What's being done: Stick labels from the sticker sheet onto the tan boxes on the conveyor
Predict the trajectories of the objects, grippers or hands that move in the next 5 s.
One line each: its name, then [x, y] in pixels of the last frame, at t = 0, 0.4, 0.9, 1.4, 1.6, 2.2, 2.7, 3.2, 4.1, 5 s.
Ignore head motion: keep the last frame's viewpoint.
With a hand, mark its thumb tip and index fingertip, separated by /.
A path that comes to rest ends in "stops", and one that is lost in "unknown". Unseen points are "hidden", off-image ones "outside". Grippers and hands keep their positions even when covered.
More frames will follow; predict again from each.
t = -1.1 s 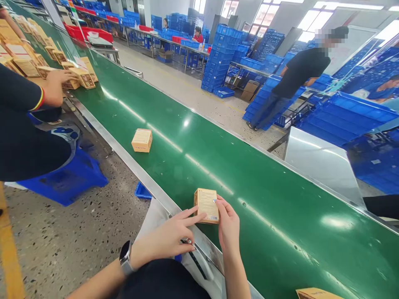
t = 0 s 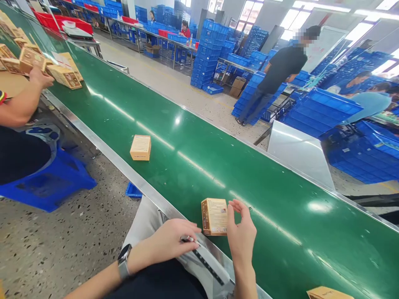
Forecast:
narrow sticker strip: [206, 262] [191, 223] [188, 222] [186, 222] [186, 228] [173, 223] [184, 232] [167, 227] [187, 249] [191, 225]
tan box: [214, 216] [244, 240] [244, 240] [244, 240] hidden hidden hidden hidden hidden hidden
tan box: [141, 148] [141, 148] [141, 148] [141, 148] [141, 148] [175, 183] [185, 190] [196, 186] [196, 200] [213, 211]
left hand: [198, 246]/[197, 251] [191, 218]/[187, 226] [189, 216]/[180, 222] [183, 208]/[176, 217] [177, 205]/[165, 215] [175, 215]/[170, 221] [183, 220]/[178, 227] [159, 203]/[153, 213] [185, 232]/[180, 237] [203, 249]/[196, 258]
right hand: [231, 205]/[231, 202] [198, 221]/[194, 216] [194, 218]/[190, 222] [196, 217]/[193, 219] [202, 184]/[201, 183] [180, 181]/[182, 162] [193, 186]/[199, 178] [215, 188]/[228, 174] [208, 192]/[205, 196] [219, 208]/[229, 206]

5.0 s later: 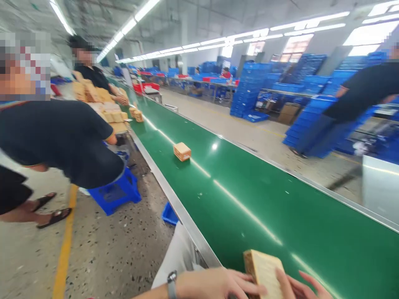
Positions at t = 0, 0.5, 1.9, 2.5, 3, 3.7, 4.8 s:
narrow sticker strip: [233, 280] [236, 263] [219, 257] [200, 256] [216, 280] outside [244, 287]
tan box: [265, 272] [285, 276] stops
tan box: [182, 151] [182, 151] [182, 151] [205, 176] [232, 238] [246, 256] [295, 297]
left hand: outside [240, 253]/[229, 262] [213, 253]/[200, 251] [201, 260]/[196, 259] [209, 271]/[209, 271] [232, 296]/outside [242, 275]/[229, 280]
right hand: [272, 269]/[291, 274] [243, 274]/[242, 257] [240, 210]/[240, 206] [207, 183]/[218, 167] [239, 256]/[260, 233] [261, 247]/[256, 248] [255, 274]/[251, 266]

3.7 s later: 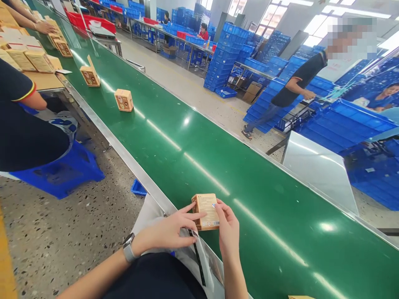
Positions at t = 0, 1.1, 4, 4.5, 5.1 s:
narrow sticker strip: [201, 262] [203, 234] hidden hidden hidden
full sticker sheet: hidden hidden hidden outside [187, 215]
tan box: [206, 211] [234, 228] [234, 228] [234, 228] hidden
left hand: [194, 243]/[198, 245] [202, 227]/[192, 233] unknown
right hand: [218, 204]/[214, 206] [212, 224]/[210, 219] unknown

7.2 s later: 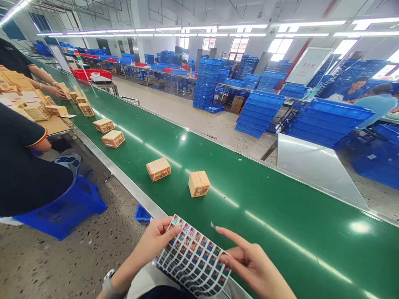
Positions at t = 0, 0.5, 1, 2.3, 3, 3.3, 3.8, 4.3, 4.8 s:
full sticker sheet: [193, 257] [193, 263] [204, 294] [215, 271] [206, 270] [210, 277] [203, 259] [209, 278] outside
tan box: [199, 184] [209, 188] [207, 222] [268, 267] stops
tan box: [158, 169] [158, 169] [158, 169] [158, 169] [158, 169] [158, 169] [214, 212] [209, 220] [214, 226]
left hand: [185, 228]/[183, 237] [182, 235]/[179, 247] [201, 276]/[205, 286] [208, 243]/[199, 257] [202, 240]/[200, 255] [206, 246]/[204, 256] [201, 244]/[195, 247] [207, 247]/[207, 248] [210, 287]/[209, 293]
right hand: [224, 252]/[214, 229] [203, 193]/[225, 175] [224, 212]/[224, 203] [229, 233]/[229, 227] [210, 242]/[206, 237] [211, 240]/[208, 242] [232, 220]/[233, 210] [211, 213]/[214, 198] [227, 222]/[224, 226]

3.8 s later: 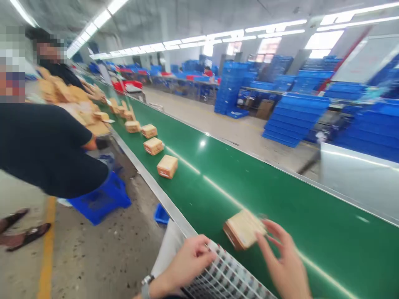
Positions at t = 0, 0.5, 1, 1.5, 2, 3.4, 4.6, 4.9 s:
full sticker sheet: [228, 278] outside outside outside outside [213, 271] outside [240, 291]
tan box: [244, 228] [237, 235] [244, 245] [256, 259] [270, 276] outside outside hidden
tan box: [167, 166] [167, 166] [167, 166] [167, 166] [167, 166] [216, 209] [237, 229] [247, 239]
left hand: [225, 260]/[219, 262] [232, 266]/[232, 267] outside outside outside [210, 253]/[211, 259] [236, 289]/outside [228, 260]/[222, 270]
right hand: [264, 241]/[264, 229] [236, 227]/[240, 211] [257, 242]/[252, 246] [268, 255]/[265, 261] [293, 264]/[299, 262] [230, 201]/[229, 199] [248, 217]/[254, 219] [258, 230]/[258, 226]

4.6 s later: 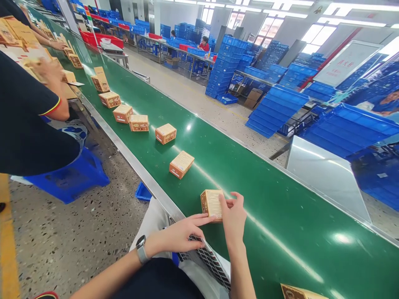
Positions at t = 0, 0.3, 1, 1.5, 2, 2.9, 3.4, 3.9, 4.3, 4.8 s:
full sticker sheet: [211, 262] [207, 250] [194, 245] [188, 252] [194, 256] [200, 272] [207, 267] [195, 250] [195, 249] [197, 254]
tan box: [213, 203] [219, 211] outside stops
tan box: [181, 164] [181, 164] [181, 164] [202, 184] [203, 205] [219, 221] [229, 233] [256, 255] stops
tan box: [165, 133] [165, 133] [165, 133] [165, 133] [165, 133] [165, 133] [165, 133] [165, 133] [165, 133] [224, 183]
left hand: [204, 249]/[206, 257] [200, 228]/[194, 236] [197, 220]/[184, 224] [186, 231]/[180, 236] [190, 243]/[188, 249] [204, 267]/[195, 274] [203, 241]/[192, 247] [202, 232]/[199, 239] [199, 227]/[197, 234] [193, 234]/[191, 237]
right hand: [221, 194]/[226, 195] [228, 204]/[228, 201] [206, 225]/[200, 225] [204, 177]/[214, 168] [219, 199]/[216, 198] [226, 214]/[225, 218] [239, 219]/[239, 216] [207, 235]/[203, 219] [206, 231]/[203, 230] [231, 180]/[241, 175]

